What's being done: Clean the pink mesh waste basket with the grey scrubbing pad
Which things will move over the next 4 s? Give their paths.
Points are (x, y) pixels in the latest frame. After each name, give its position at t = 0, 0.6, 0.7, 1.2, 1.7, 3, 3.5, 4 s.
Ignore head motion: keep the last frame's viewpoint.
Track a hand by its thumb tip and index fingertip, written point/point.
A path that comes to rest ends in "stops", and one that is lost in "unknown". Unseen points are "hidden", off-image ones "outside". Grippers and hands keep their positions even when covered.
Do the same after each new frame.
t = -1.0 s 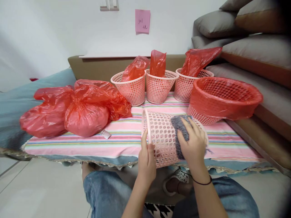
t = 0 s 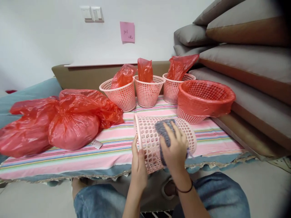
grey scrubbing pad: (165, 136) (188, 135) (182, 135) (169, 133) (179, 125) (186, 132) (176, 132) (148, 132)
left hand: (141, 148)/(136, 136) (140, 148)/(136, 136) (139, 148)/(136, 136) (139, 147)/(138, 138) (144, 157)/(150, 154) (141, 149)/(151, 152) (140, 153)/(150, 155) (139, 156)/(151, 156)
right hand: (162, 136)/(163, 125) (189, 130)/(192, 122) (180, 132)/(182, 122) (167, 133)/(169, 122) (179, 122)/(180, 115) (183, 128)/(185, 120) (175, 130)/(177, 121) (143, 138)/(141, 125)

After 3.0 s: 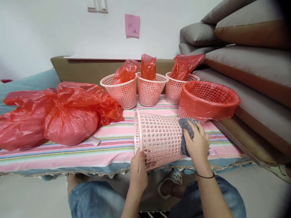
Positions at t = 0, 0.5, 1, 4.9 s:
grey scrubbing pad: (187, 133) (179, 133) (152, 135) (158, 131)
left hand: (141, 149)/(151, 152) (140, 153)/(149, 155) (139, 156)/(150, 157) (138, 141)/(144, 148)
right hand: (185, 129)/(187, 121) (177, 131)/(179, 122) (143, 137)/(142, 124) unknown

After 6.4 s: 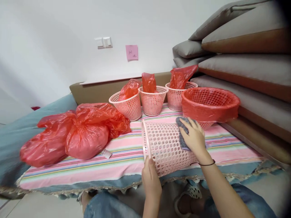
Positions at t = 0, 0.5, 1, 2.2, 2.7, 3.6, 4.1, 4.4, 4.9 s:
pink mesh waste basket: (170, 148) (172, 147) (171, 151) (178, 156) (178, 157) (176, 159) (175, 161) (171, 161) (170, 156)
grey scrubbing pad: (184, 131) (155, 136) (189, 137) (180, 139) (180, 139) (175, 140) (180, 147) (193, 149) (174, 147)
left hand: (149, 158)/(157, 162) (145, 157)/(153, 160) (148, 165)/(154, 163) (145, 153)/(151, 160) (146, 154)/(152, 160) (148, 169)/(154, 173) (149, 176)/(156, 177) (150, 171)/(158, 170) (151, 165)/(159, 164)
right hand: (180, 127)/(179, 120) (150, 141)/(146, 130) (186, 136)/(184, 127) unknown

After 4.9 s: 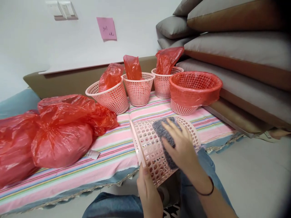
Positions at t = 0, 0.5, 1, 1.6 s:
grey scrubbing pad: (167, 138) (188, 137) stops
left hand: (145, 164)/(152, 158) (145, 168)/(151, 163) (145, 169)/(151, 165) (146, 169)/(152, 166)
right hand: (165, 137)/(163, 123) (191, 126)/(188, 117) (192, 123)/(196, 119) (193, 121)/(193, 124)

